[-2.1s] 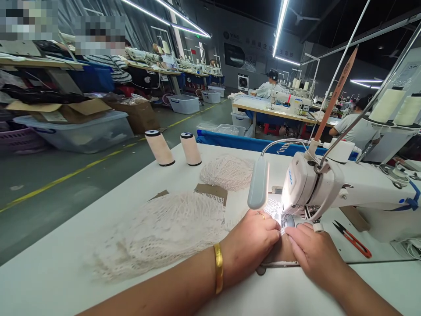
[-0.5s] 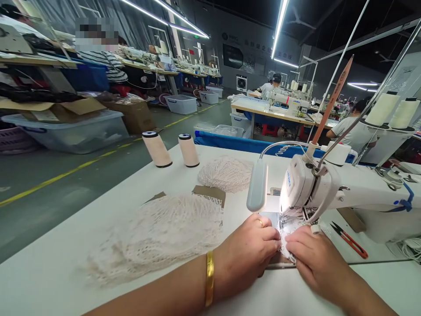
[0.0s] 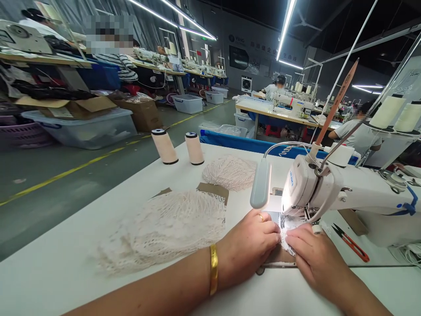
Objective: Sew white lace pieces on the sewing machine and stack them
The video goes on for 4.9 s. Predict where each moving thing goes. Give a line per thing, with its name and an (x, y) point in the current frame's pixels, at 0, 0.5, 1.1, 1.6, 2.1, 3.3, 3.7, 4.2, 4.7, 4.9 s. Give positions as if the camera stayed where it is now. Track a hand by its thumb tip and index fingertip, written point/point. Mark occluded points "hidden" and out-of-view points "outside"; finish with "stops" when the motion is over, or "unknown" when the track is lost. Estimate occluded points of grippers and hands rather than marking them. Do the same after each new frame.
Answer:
white lace piece: (285, 235) (287, 226) (278, 205) (277, 194) (237, 166) (229, 173) stops
white lace piece: hidden hidden hidden hidden hidden (196, 224) (193, 227) (261, 290) (280, 283) (281, 276)
left hand: (276, 242)/(284, 248) (275, 238)/(281, 246) (277, 210)/(274, 215) (288, 191)/(285, 187) (251, 151)/(247, 148) (200, 248)/(192, 246) (193, 239)/(187, 247) (264, 256)/(268, 260) (274, 253)/(267, 254) (271, 249)/(267, 251)
right hand: (301, 248)/(283, 247) (300, 246)/(284, 244) (298, 235)/(284, 224) (298, 237)/(284, 228) (295, 239)/(284, 235) (295, 243)/(286, 240) (296, 242)/(286, 238) (297, 240)/(287, 239) (295, 253)/(281, 241) (303, 246)/(290, 234)

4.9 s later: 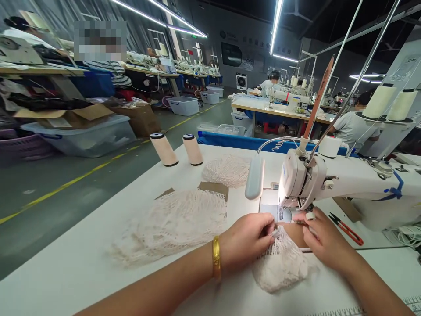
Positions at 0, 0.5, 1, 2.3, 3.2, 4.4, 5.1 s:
left hand: (271, 239)/(266, 241) (278, 229)/(272, 236) unknown
right hand: (300, 234)/(288, 225) (299, 235)/(294, 229) (289, 242)/(285, 226) (286, 241)/(287, 239) (288, 236)/(290, 245) (291, 229)/(280, 229) (293, 226)/(282, 222)

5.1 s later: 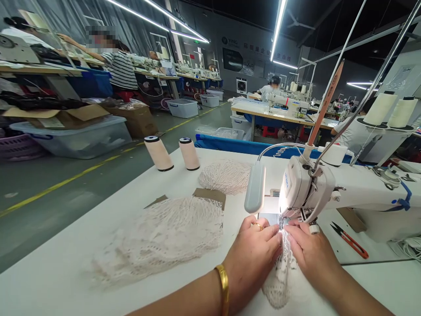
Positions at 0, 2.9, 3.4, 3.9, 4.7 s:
white lace piece: (282, 270) hidden hidden (282, 234) (285, 235)

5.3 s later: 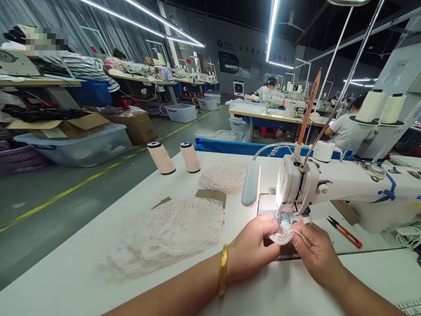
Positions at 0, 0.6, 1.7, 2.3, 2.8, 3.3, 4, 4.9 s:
white lace piece: (282, 235) (282, 239) (281, 227) (282, 229) (277, 220) (275, 215) (271, 205) (281, 254)
thin metal tweezers: (303, 238) hidden (298, 229) hidden hidden hidden hidden hidden
left hand: (277, 245)/(276, 250) (280, 256)/(284, 266) (280, 240)/(273, 244) (276, 245)/(278, 259) (273, 241)/(280, 249) (273, 232)/(279, 240) (272, 226)/(274, 221) (277, 247)/(277, 253)
right hand: (292, 234)/(288, 243) (287, 256)/(295, 266) (292, 226)/(285, 227) (299, 252)/(286, 257) (297, 246)/(284, 248) (297, 238)/(282, 236) (294, 232)/(282, 224) (295, 248)/(282, 253)

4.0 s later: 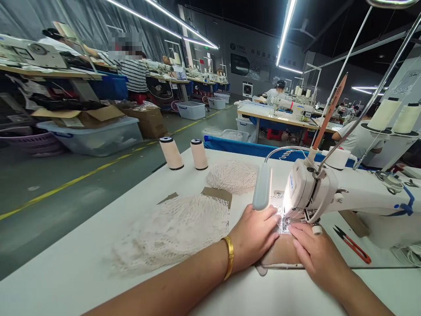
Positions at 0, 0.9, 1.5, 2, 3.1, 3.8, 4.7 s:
white lace piece: (277, 209) (285, 262) (283, 247) (284, 233) (278, 210) (254, 270) (275, 281)
left hand: (276, 230)/(279, 226) (281, 253)/(281, 260) (278, 237)/(282, 243) (279, 259)/(280, 273) (278, 230)/(281, 233) (256, 232)/(252, 235) (272, 243)/(276, 249)
right hand: (300, 240)/(286, 230) (300, 256)/(286, 261) (304, 249)/(286, 246) (302, 257)/(286, 261) (303, 242)/(286, 225) (284, 269)/(266, 258) (291, 251)/(287, 256)

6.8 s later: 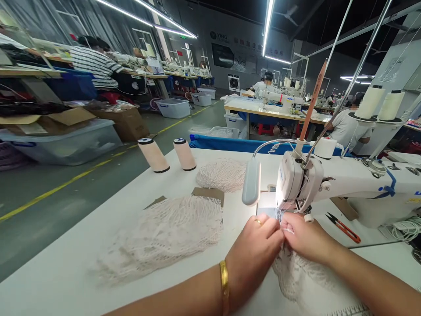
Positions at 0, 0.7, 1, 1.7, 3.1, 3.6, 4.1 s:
white lace piece: (299, 272) (290, 257) (286, 252) (286, 240) (285, 228) (284, 224) (283, 221)
left hand: (273, 238)/(275, 249) (278, 237)/(273, 247) (278, 234)/(274, 243) (275, 229)/(281, 236) (273, 242)/(275, 246) (274, 232)/(280, 235) (274, 223)/(276, 232)
right hand: (286, 228)/(289, 234) (287, 235)/(280, 242) (289, 232)/(279, 234) (280, 256)/(281, 245) (285, 246)/(282, 248) (286, 239)/(282, 241) (289, 233)/(281, 226)

